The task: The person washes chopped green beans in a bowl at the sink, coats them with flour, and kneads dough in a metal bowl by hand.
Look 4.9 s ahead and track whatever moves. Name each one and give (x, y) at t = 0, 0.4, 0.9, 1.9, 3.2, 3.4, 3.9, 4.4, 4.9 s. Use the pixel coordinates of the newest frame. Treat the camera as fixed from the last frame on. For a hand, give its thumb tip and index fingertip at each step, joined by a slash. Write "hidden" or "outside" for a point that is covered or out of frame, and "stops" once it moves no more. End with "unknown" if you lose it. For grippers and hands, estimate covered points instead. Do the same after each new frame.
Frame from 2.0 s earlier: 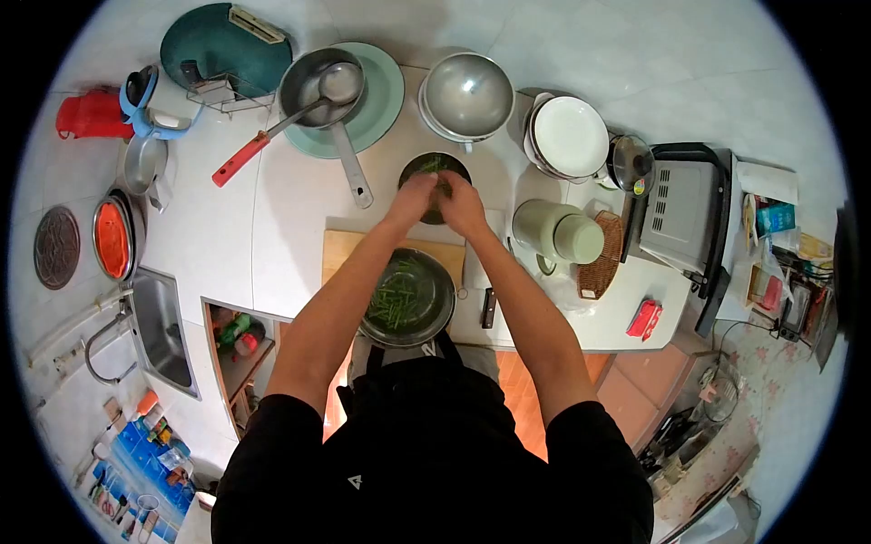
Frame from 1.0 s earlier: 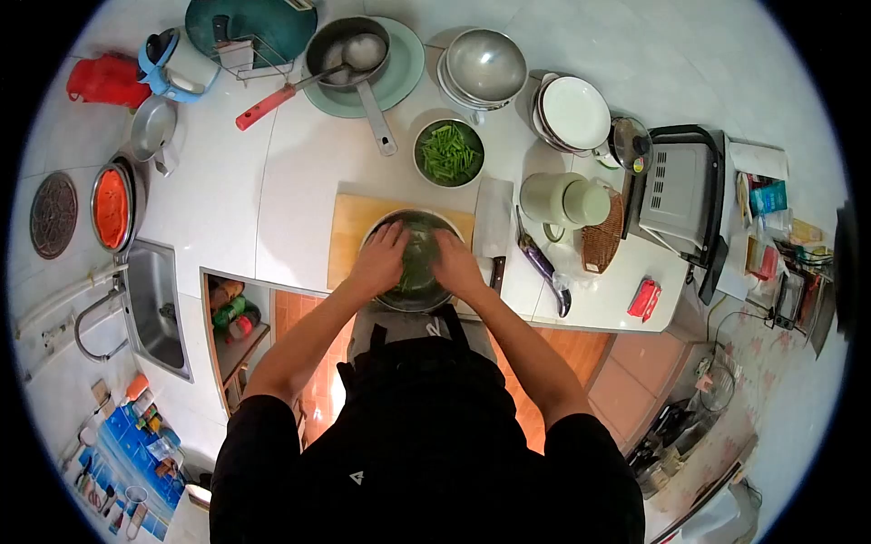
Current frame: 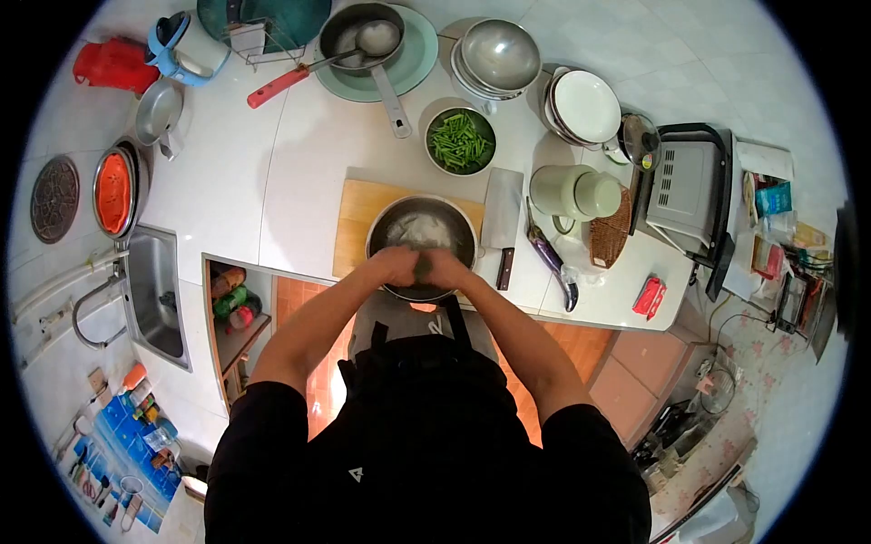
handful of chopped green beans: (422, 267) (420, 270) (412, 270) (417, 274) (462, 138) (466, 141) hidden hidden hidden
left hand: (409, 277)/(409, 264) (425, 275)/(416, 270) (415, 248)/(423, 260) (419, 255)/(424, 264) (451, 120)/(465, 132) (451, 127)/(458, 136) (410, 246)/(427, 224) (400, 255)/(401, 248) (404, 277)/(411, 265)
right hand: (418, 279)/(417, 258) (413, 271)/(415, 268) (420, 254)/(421, 260) (415, 259)/(425, 261) (472, 122)/(465, 123) (483, 134)/(477, 136) (448, 242)/(441, 226) (438, 257)/(436, 246) (424, 289)/(425, 278)

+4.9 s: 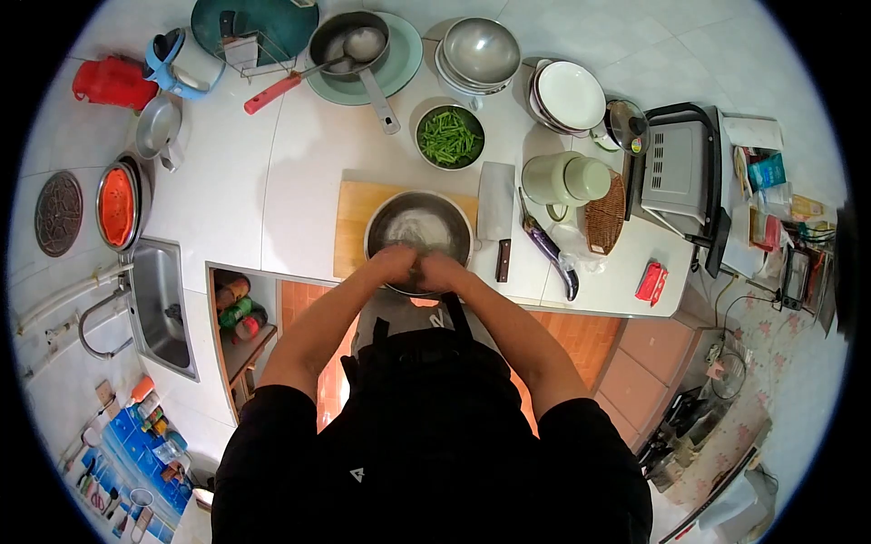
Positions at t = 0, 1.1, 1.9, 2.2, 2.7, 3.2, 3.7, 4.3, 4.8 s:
left hand: (403, 273)/(410, 261) (436, 287)/(428, 274) (435, 281)/(429, 273) (426, 274)/(422, 266) (423, 249)/(427, 250) (421, 237)/(426, 232) (439, 154)/(441, 138) (426, 139)/(436, 144) (406, 226)/(414, 211)
right hand: (423, 284)/(424, 273) (439, 279)/(437, 276) (442, 273)/(442, 272) (435, 266)/(435, 265) (429, 249)/(431, 246) (435, 236)/(436, 240) (458, 137)/(457, 137) (461, 122)/(456, 128) (459, 163)/(460, 155)

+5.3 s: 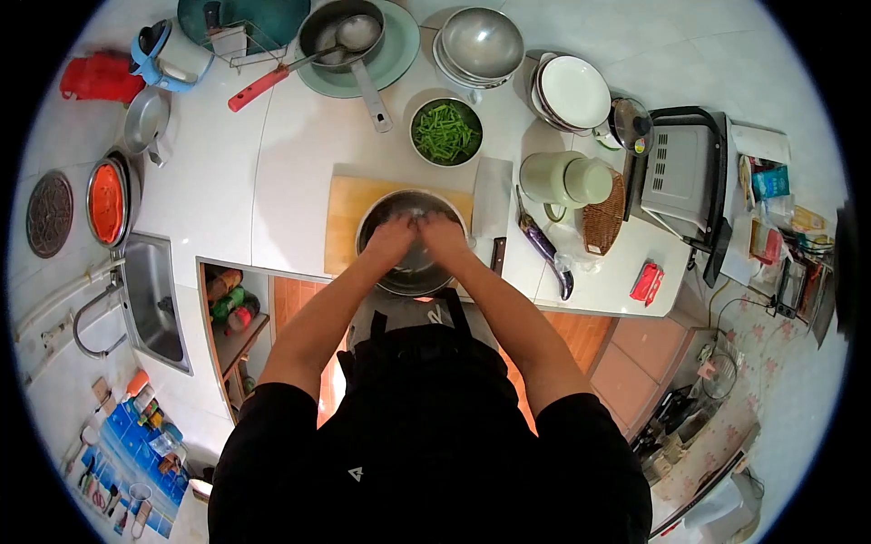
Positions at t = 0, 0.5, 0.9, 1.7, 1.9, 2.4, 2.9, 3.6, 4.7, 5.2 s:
left hand: (400, 244)/(408, 227) (408, 272)/(408, 258) (397, 277)/(413, 270) (416, 266)/(410, 267) (412, 257)/(411, 260) (402, 236)/(410, 248) (388, 241)/(388, 242) (400, 269)/(400, 262) (412, 274)/(408, 270) (411, 260)/(413, 261)
right hand: (428, 235)/(426, 226) (435, 258)/(428, 251) (428, 270)/(423, 267) (420, 265)/(419, 261) (416, 262)/(416, 258) (400, 278)/(395, 257) (443, 255)/(441, 247) (429, 271)/(429, 270) (421, 272)/(423, 269) (420, 267)/(419, 261)

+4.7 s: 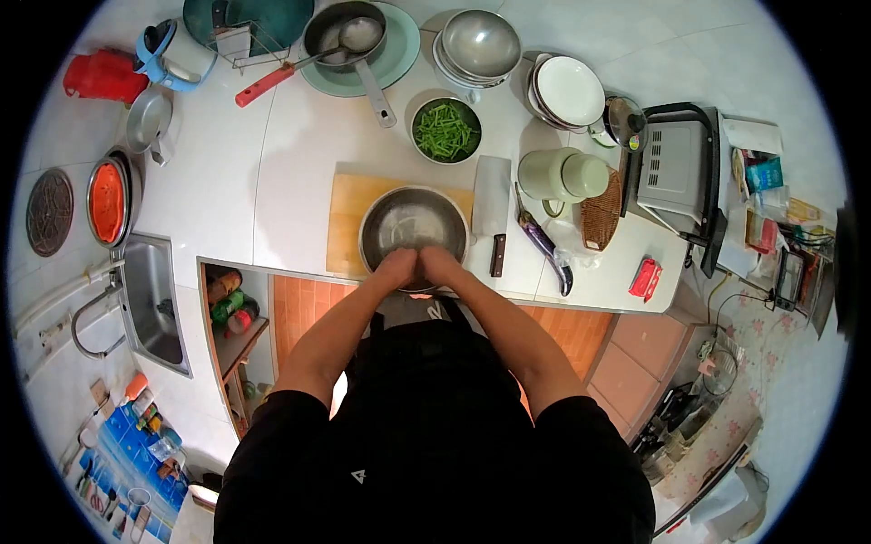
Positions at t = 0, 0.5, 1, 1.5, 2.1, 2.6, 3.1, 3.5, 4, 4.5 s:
left hand: (414, 271)/(410, 267) (413, 256)/(415, 257) (407, 237)/(419, 243) (396, 236)/(402, 238) (405, 226)/(419, 228) (441, 268)/(448, 245) (405, 247)/(409, 234) (384, 235)/(394, 236) (381, 235)/(392, 237) (388, 236)/(399, 240)
right hand: (423, 269)/(424, 266) (422, 262)/(421, 257) (408, 276)/(401, 255) (415, 277)/(406, 262) (437, 234)/(421, 237) (438, 229)/(420, 230) (427, 237)/(419, 256) (407, 245)/(410, 254) (408, 258)/(405, 266) (412, 238)/(407, 250)

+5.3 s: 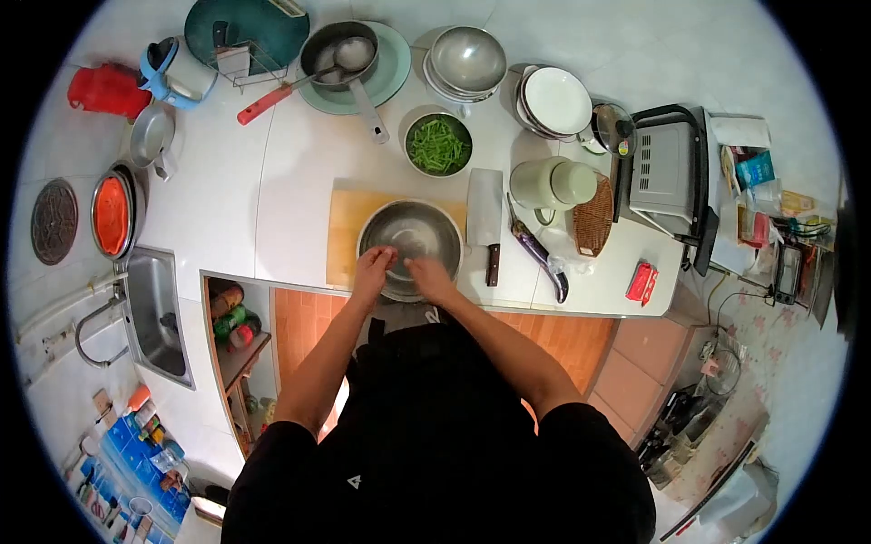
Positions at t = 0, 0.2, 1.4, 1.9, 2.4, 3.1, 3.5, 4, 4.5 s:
large stainless steel bowl: (410, 249) (410, 249) (410, 249) (409, 250) (399, 259) (318, 241) (266, 206) (256, 180) (256, 177)
left hand: (388, 248)/(396, 250) (388, 254)/(393, 254) (367, 259)/(368, 252) (367, 261)/(364, 255) (361, 283)/(365, 284) (281, 272)/(285, 274) (240, 240)/(240, 245) (236, 216)/(230, 222) (237, 210)/(234, 215)
right hand: (407, 259)/(414, 273) (420, 231)/(419, 255) (459, 192)/(460, 187) (446, 275)/(446, 280) (439, 283)/(436, 284) (353, 255)/(354, 258) (354, 228)/(354, 234) (428, 178)/(421, 187) (436, 171)/(429, 173)

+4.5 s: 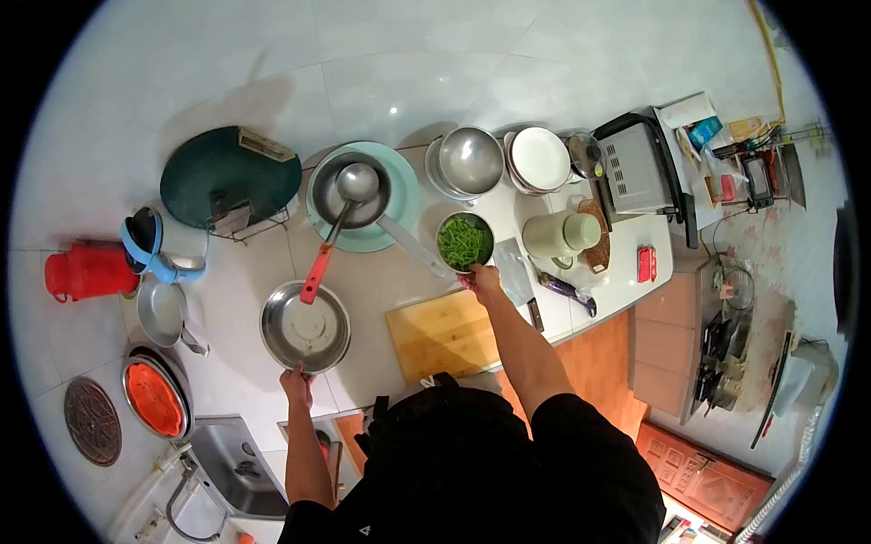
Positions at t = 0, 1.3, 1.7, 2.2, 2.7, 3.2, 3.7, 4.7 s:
small bowl of green beans: (464, 242) (459, 414) (509, 427) (553, 438) (540, 431) (527, 423) (570, 396) (552, 387)
left hand: (301, 362)/(300, 369) (436, 426)/(433, 390) (484, 442)/(476, 411) (521, 449)/(513, 420) (513, 445)/(518, 415) (489, 430)/(495, 403) (532, 409)/(537, 382) (548, 412)/(528, 397)
right hand: (470, 265)/(463, 269) (466, 417)/(457, 404) (516, 435)/(510, 422) (562, 446)/(565, 435) (541, 436)/(540, 427) (530, 444)/(531, 440) (575, 422)/(577, 413) (627, 303)/(624, 302)

